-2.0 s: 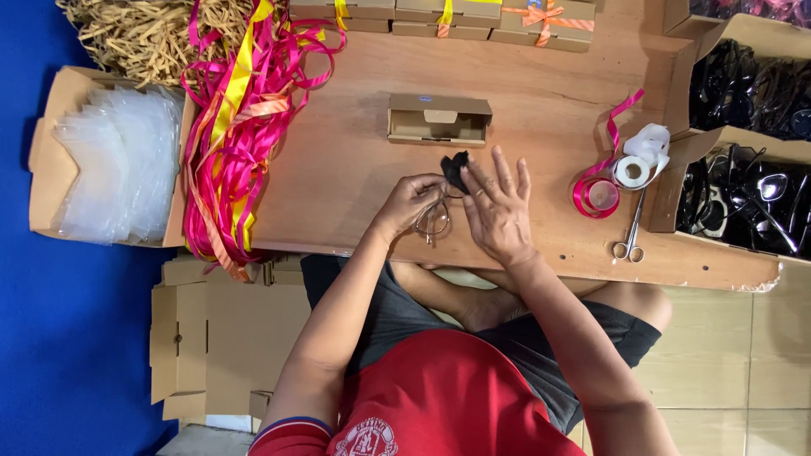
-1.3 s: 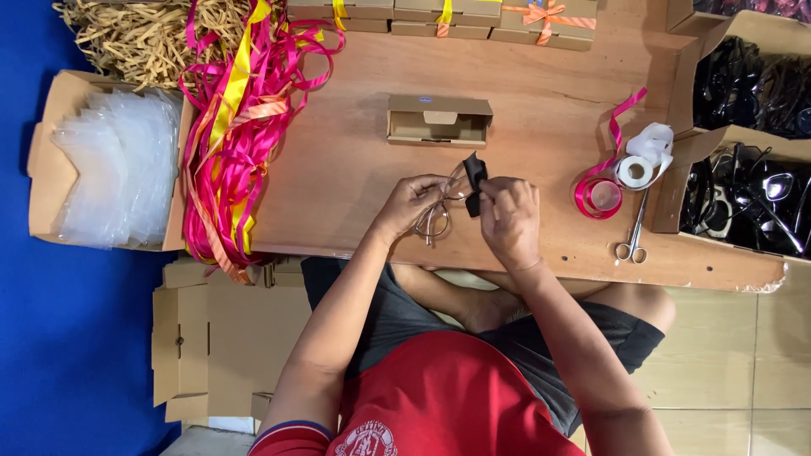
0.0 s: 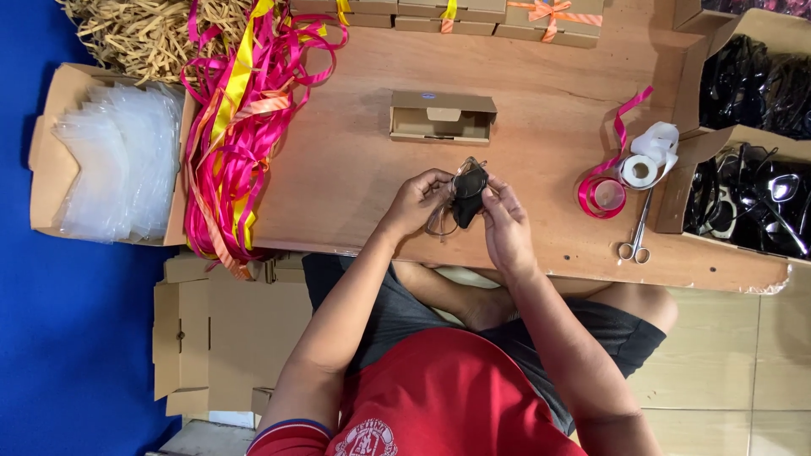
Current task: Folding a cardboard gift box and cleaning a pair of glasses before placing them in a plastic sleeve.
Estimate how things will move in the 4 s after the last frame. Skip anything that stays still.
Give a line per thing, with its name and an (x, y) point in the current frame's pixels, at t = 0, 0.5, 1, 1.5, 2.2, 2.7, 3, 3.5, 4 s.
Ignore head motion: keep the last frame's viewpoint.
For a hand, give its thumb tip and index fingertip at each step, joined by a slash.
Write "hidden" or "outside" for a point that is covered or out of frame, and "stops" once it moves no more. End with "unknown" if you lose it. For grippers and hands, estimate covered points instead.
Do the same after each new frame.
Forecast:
thin-framed clear eyeglasses: (455, 196) (456, 197) (453, 191) (452, 185) (469, 182) (483, 171) (466, 183) (463, 187) (452, 185)
black cleaning cloth: (469, 195) (478, 195) (465, 212) (450, 217) (464, 206) (487, 185) (474, 190) (478, 179) (485, 187)
left hand: (452, 190)/(457, 182) (457, 190)/(462, 181) (452, 179)/(455, 173) (442, 176)/(446, 173) (442, 179)/(440, 178) (470, 191)/(468, 168) (463, 189)/(462, 175) (457, 195)/(461, 186) (457, 186)/(459, 175)
right hand: (484, 192)/(483, 172) (495, 187)/(493, 175) (476, 202)/(476, 193) (460, 210)/(456, 194) (481, 202)/(477, 187) (488, 197)/(496, 185) (469, 204)/(470, 194) (483, 187)/(479, 182) (499, 191)/(499, 186)

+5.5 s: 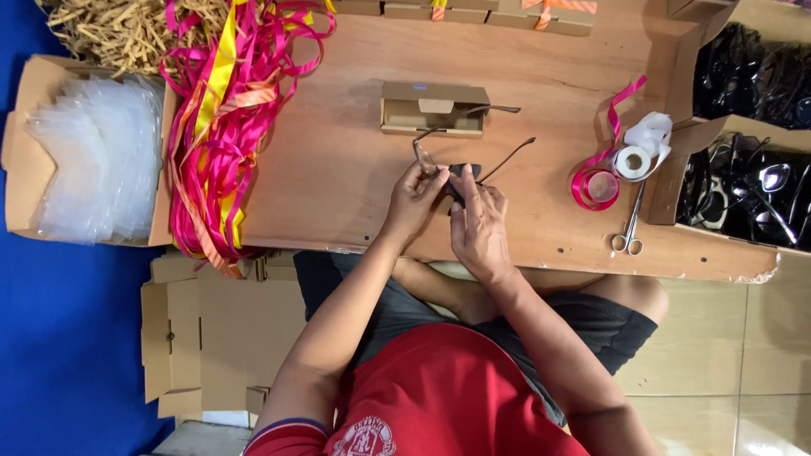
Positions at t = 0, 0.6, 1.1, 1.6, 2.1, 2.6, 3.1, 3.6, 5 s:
black cleaning cloth: (461, 180) (458, 195) (453, 195) (455, 200) (453, 196) (489, 184) (453, 187) (436, 179) (446, 167)
left hand: (445, 174)/(439, 173) (444, 174)/(443, 169) (443, 171)/(443, 168) (439, 171)/(441, 166) (444, 175)/(443, 168) (436, 174)/(438, 166) (444, 177)/(445, 169) (445, 191)/(443, 183) (455, 198)/(454, 191)
right hand: (456, 204)/(466, 167) (454, 200)/(461, 168) (454, 199)/(465, 167) (460, 212)/(480, 161) (456, 214)/(477, 163) (502, 192)/(508, 177) (456, 204)/(459, 178) (445, 192)/(451, 182) (449, 193)/(465, 149)

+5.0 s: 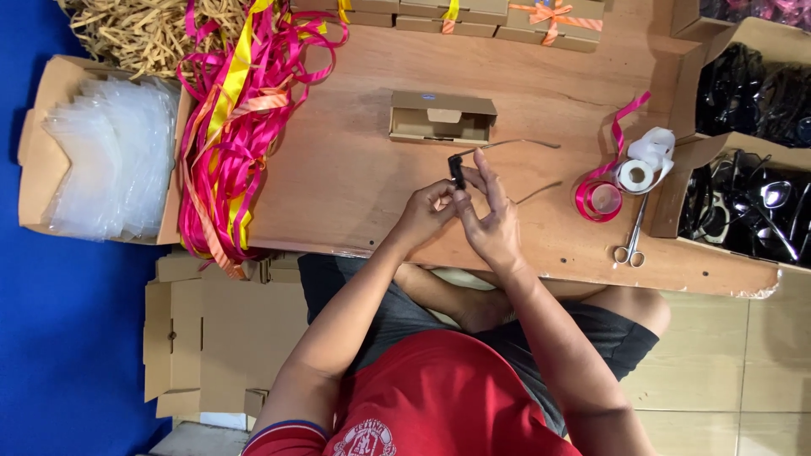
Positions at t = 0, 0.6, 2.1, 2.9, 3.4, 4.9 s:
black cleaning cloth: (456, 172) (458, 180) (460, 186) (480, 196) (466, 195) (475, 203)
left hand: (463, 203)/(462, 197) (463, 199)/(462, 197) (458, 207)/(460, 201) (455, 190)/(455, 186) (454, 187)/(449, 185) (452, 183)/(452, 182)
right hand: (459, 198)/(476, 155) (459, 201)/(476, 159) (463, 203)/(476, 162) (484, 208)/(490, 189) (456, 215)/(480, 174) (467, 214)/(474, 184)

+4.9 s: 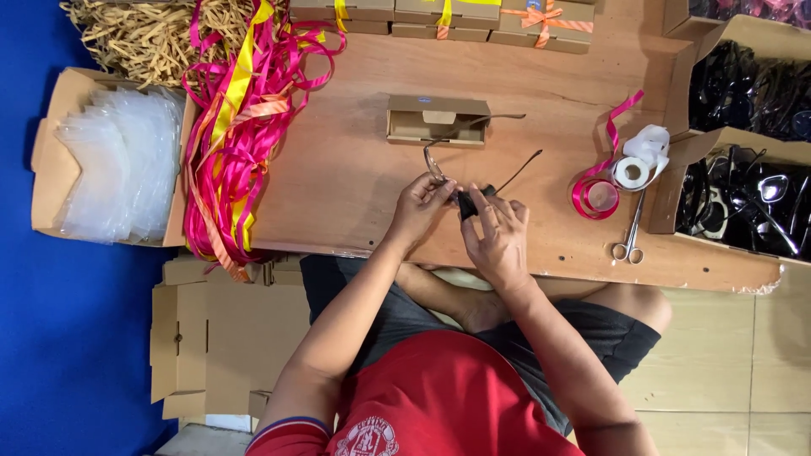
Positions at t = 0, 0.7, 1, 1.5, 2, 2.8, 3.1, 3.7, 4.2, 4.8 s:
thin-framed clear eyeglasses: (451, 186) (475, 186) (472, 193) (454, 199) (456, 202) (459, 203) (457, 199) (472, 196) (488, 194) (482, 200)
black cleaning cloth: (471, 203) (481, 205) (463, 225) (457, 233) (465, 194) (468, 197) (467, 196) (473, 191) (484, 193) (477, 188)
left hand: (450, 184)/(450, 183) (469, 196)/(473, 194) (463, 199)/(474, 191) (445, 190)/(461, 175) (461, 198)/(460, 181) (468, 200)/(465, 184) (467, 190)/(461, 175) (490, 190)/(465, 167) (476, 283)/(479, 300) (469, 208)/(465, 200)
right hand: (465, 213)/(470, 183) (487, 212)/(499, 193) (480, 221)/(487, 204) (470, 220)/(471, 212) (466, 222)/(471, 191) (475, 212)/(468, 196) (468, 217)/(467, 200) (482, 194)/(483, 191) (504, 187)/(506, 188) (489, 189)/(493, 189)

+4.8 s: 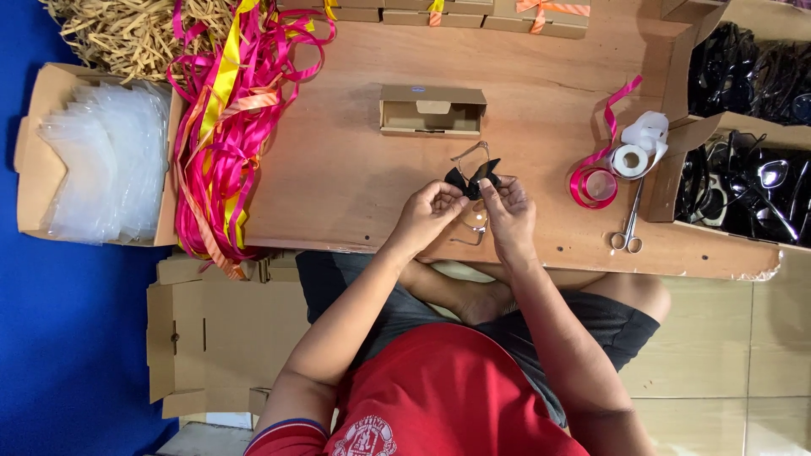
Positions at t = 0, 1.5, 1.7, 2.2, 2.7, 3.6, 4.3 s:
thin-framed clear eyeglasses: (478, 193) (460, 171) (464, 164) (469, 176) (466, 176) (463, 181) (465, 183)
black cleaning cloth: (473, 181) (508, 176) (457, 188) (468, 190) (470, 190) (470, 206) (475, 206)
left hand: (464, 202)/(460, 193) (452, 183)/(457, 174) (445, 186)/(455, 179) (451, 195)/(460, 191) (458, 198)/(461, 189) (460, 190)/(462, 180) (468, 194)/(467, 187)
right hand: (485, 181)/(488, 181) (525, 165)/(524, 171) (471, 188)/(467, 193) (475, 191)/(479, 183) (480, 189)/(480, 176) (475, 211)/(475, 191) (480, 199)/(473, 186)

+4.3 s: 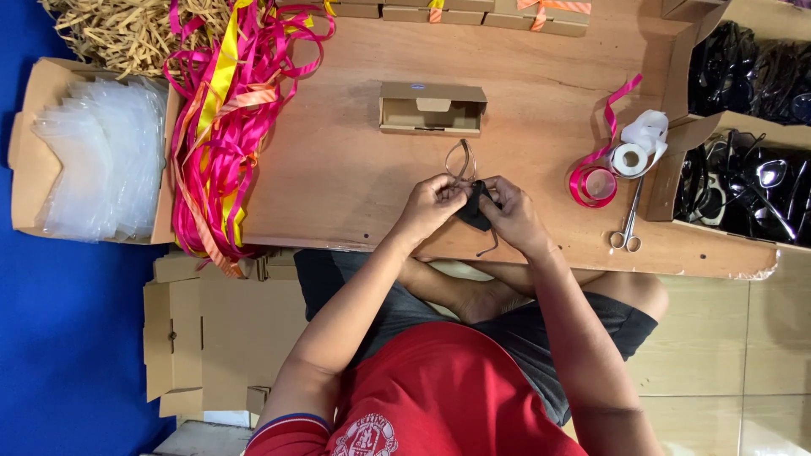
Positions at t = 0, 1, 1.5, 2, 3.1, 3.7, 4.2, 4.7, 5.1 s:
thin-framed clear eyeglasses: (466, 184) (465, 193) (467, 210) (464, 206) (457, 197) (458, 186) (453, 189) (452, 188) (460, 197)
black cleaning cloth: (476, 206) (478, 184) (474, 183) (475, 172) (493, 167) (466, 197) (459, 217) (470, 210) (489, 162)
left hand: (470, 195)/(469, 188) (466, 200)/(465, 195) (467, 208)/(465, 200) (461, 208)/(459, 206) (461, 198)/(459, 193) (463, 189)/(459, 187) (460, 186)/(456, 188) (458, 187)/(453, 188) (461, 201)/(460, 197)
right hand: (482, 199)/(474, 187) (482, 178)/(480, 167) (475, 187)/(478, 185) (476, 176)/(481, 175) (504, 169)/(495, 165) (482, 201)/(471, 187) (473, 206)/(463, 208) (490, 203)/(482, 207) (506, 177)/(499, 175)

